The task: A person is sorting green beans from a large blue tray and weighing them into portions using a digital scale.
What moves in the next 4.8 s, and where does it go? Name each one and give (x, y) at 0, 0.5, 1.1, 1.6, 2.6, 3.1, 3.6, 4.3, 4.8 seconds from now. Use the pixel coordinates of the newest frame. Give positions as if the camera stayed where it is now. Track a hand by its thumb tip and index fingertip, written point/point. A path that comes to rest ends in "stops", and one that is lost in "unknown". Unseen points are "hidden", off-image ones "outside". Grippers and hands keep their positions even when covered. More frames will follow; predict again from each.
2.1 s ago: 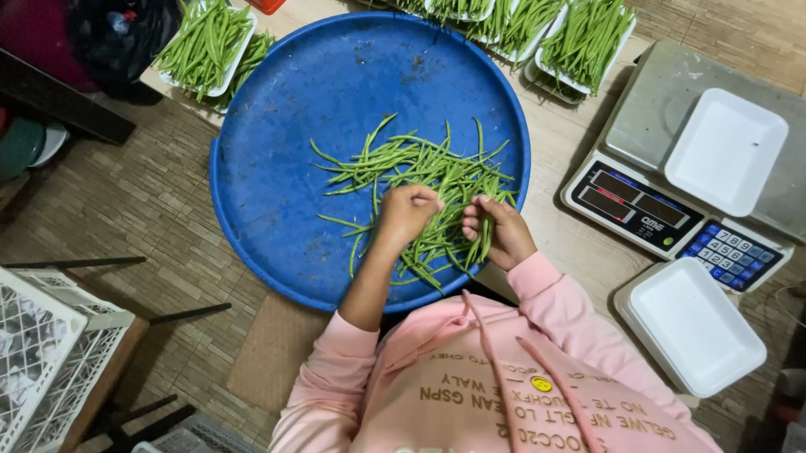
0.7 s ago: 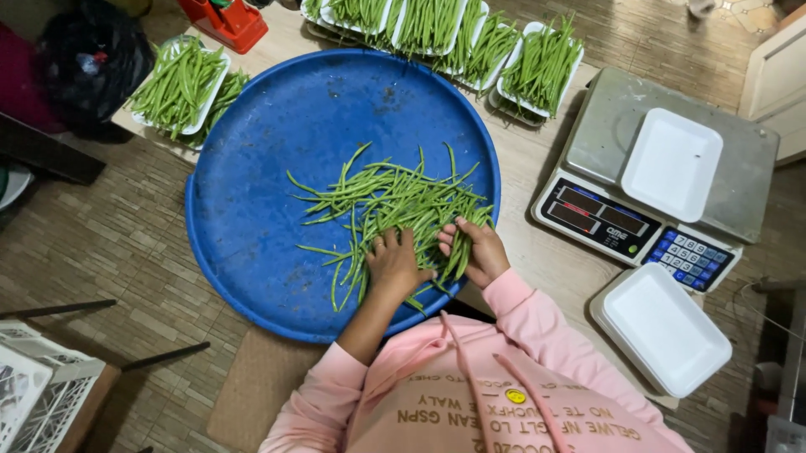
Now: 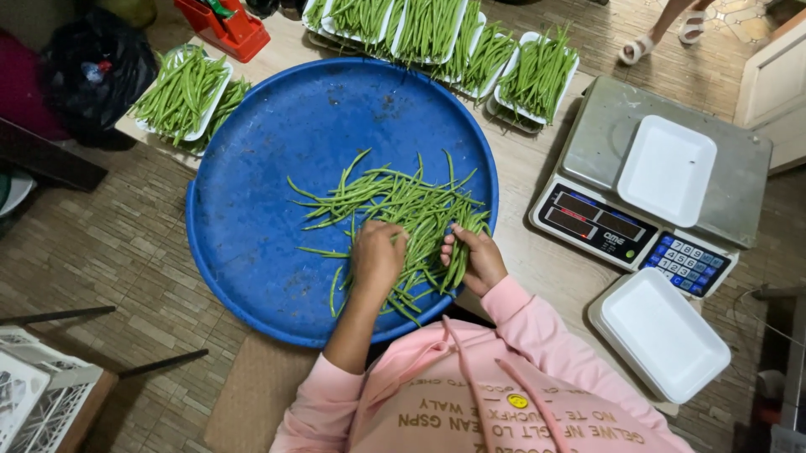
left hand: (404, 237)/(402, 231) (404, 226)/(401, 218) (410, 231)/(406, 223) (411, 231)/(406, 223) (411, 234)/(407, 226) (412, 235)/(409, 226) (412, 236)/(410, 227) (417, 243)/(415, 233) (426, 246)/(426, 238)

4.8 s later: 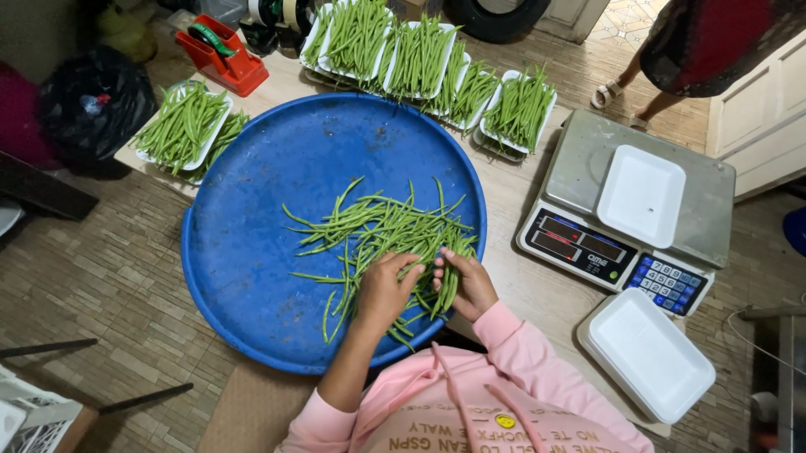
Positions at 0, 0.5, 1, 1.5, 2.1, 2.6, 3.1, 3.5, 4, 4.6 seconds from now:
bunch of green beans: (450, 277) (451, 260) (464, 249) (450, 260) (460, 250) (458, 265) (464, 274) (444, 255) (457, 228) (470, 202)
small handful of green beans: hidden hidden hidden hidden hidden (386, 268) (396, 248) (404, 224) (398, 232) (377, 242)
left hand: (420, 265)/(419, 258) (428, 276)/(427, 263) (417, 272)/(417, 266) (430, 268)/(436, 262) (418, 281)/(424, 265) (408, 295)/(374, 255) (404, 265)/(386, 255) (418, 244)/(404, 225) (406, 243)/(402, 227) (388, 250)/(382, 237)
right hand: (444, 253)/(440, 251) (441, 242)/(441, 237) (461, 225)/(459, 223) (456, 233)/(440, 234) (461, 229)/(450, 225) (460, 244)/(447, 243) (466, 255)/(450, 258) (442, 235)/(437, 233) (452, 213)/(449, 206) (468, 188)/(459, 172)

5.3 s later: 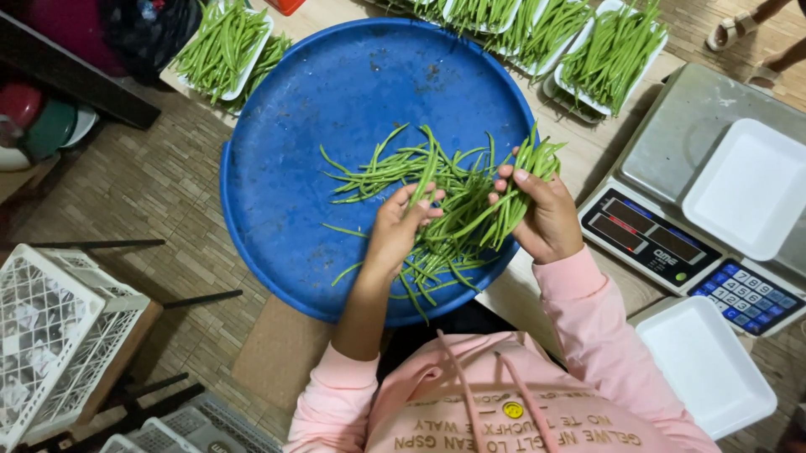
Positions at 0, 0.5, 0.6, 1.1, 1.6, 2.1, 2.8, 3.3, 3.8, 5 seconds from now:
bunch of green beans: (519, 190) (502, 203) (498, 201) (519, 182) (579, 142) (542, 158) (501, 181) (491, 195) (495, 212) (494, 211)
small handful of green beans: (424, 179) (457, 183) (461, 191) (458, 186) (439, 169) (447, 154) (461, 167) (449, 177) (456, 195) (458, 202)
left hand: (426, 201)/(431, 182) (448, 210)/(459, 187) (451, 215)/(466, 195) (455, 213)/(464, 199) (444, 197)/(454, 180) (456, 182)/(462, 166) (486, 186)/(479, 180) (464, 201)/(465, 197) (472, 214)/(473, 201) (471, 216)/(470, 208)
right hand: (513, 177)/(512, 152) (498, 186)/(490, 175) (496, 182)/(491, 173) (513, 166)/(518, 154) (579, 120)/(572, 116) (532, 153)/(532, 125) (487, 171)/(490, 143) (481, 187)/(481, 170) (484, 199)/(486, 178) (524, 178)/(475, 178)

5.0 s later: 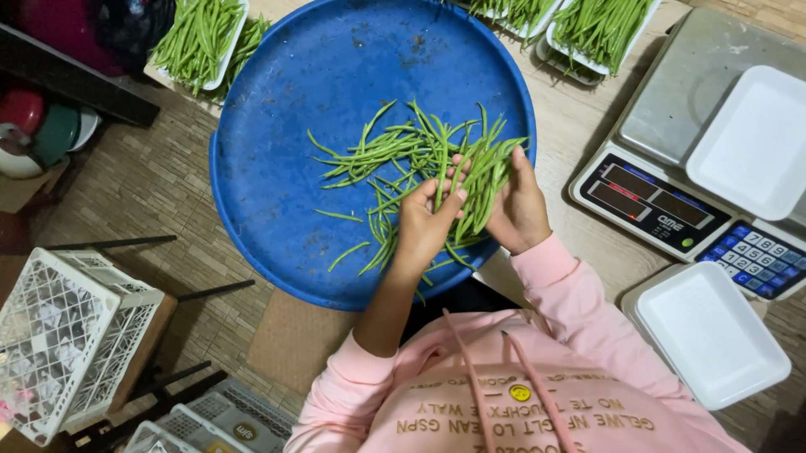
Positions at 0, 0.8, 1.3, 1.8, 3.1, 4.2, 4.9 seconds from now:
bunch of green beans: (484, 186) (484, 191) (481, 193) (484, 190) (507, 181) (490, 201) (529, 206)
left hand: (462, 193)/(461, 184) (467, 195)/(461, 187) (466, 194)/(461, 187) (474, 204)/(469, 180) (436, 201)/(430, 195) (456, 210)/(438, 187) (481, 203)/(484, 180)
right hand: (513, 149)/(463, 153) (474, 172)/(471, 163) (476, 169)/(472, 159) (473, 171)/(476, 163) (503, 153)/(496, 156) (483, 177)/(486, 172) (509, 200)/(517, 187)

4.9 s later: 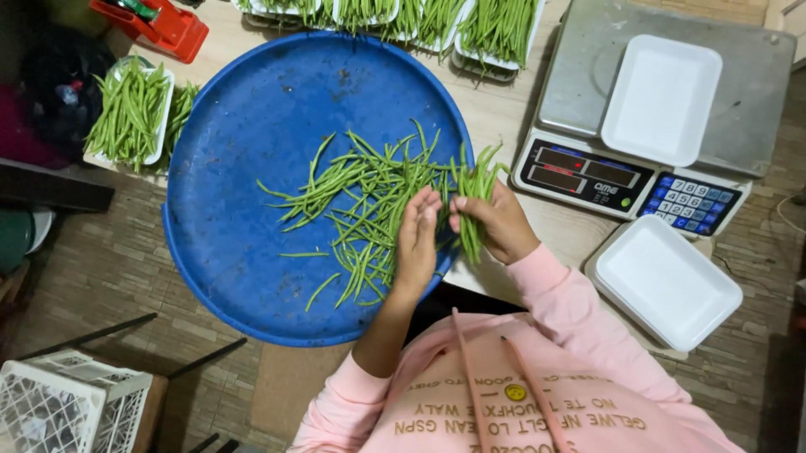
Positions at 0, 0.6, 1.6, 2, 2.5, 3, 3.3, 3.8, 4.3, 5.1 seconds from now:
bunch of green beans: (474, 201) (506, 211) (572, 216) (576, 224) (553, 208) (574, 196) (576, 194) (580, 179) (656, 87) (646, 91)
left hand: (429, 210)/(428, 187) (463, 187)/(464, 163) (558, 175)/(555, 175) (561, 169)/(556, 169) (564, 231)/(568, 220) (536, 176)/(544, 169) (557, 148)/(563, 151) (546, 168)/(520, 149) (644, 127)/(629, 102) (630, 101)/(624, 95)
right hand: (453, 200)/(459, 186) (484, 236)/(483, 216) (540, 240)/(540, 221) (551, 215)/(550, 207) (571, 174)/(537, 187) (551, 189)/(552, 182) (554, 190)/(549, 185) (564, 168)/(557, 153) (637, 88)/(639, 84) (650, 98)/(652, 86)

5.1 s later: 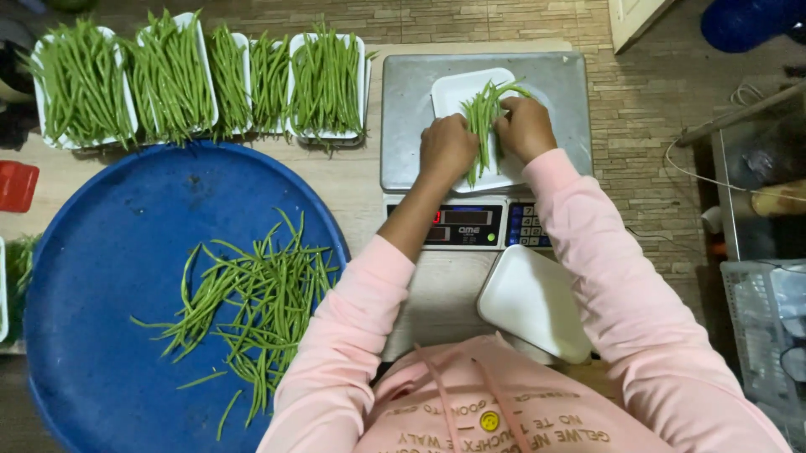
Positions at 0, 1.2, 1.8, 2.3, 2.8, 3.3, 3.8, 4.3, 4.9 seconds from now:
few green beans: hidden hidden hidden (208, 293) (208, 293) (201, 298) (247, 280) (245, 279) (223, 268)
left hand: (469, 137)/(466, 130) (421, 191)/(419, 179) (302, 321)/(241, 307) (327, 312)/(269, 281) (300, 308)/(268, 266) (250, 318)/(233, 287) (261, 298)/(241, 286) (259, 300)/(254, 287) (232, 285)/(245, 275)
right hand: (498, 119)/(498, 106) (583, 143)/(580, 150) (375, 276)/(371, 271) (448, 213)/(446, 197) (338, 283)/(332, 264) (325, 271)/(328, 263) (328, 272)/(331, 252) (327, 257)/(316, 244) (318, 284)/(315, 248)

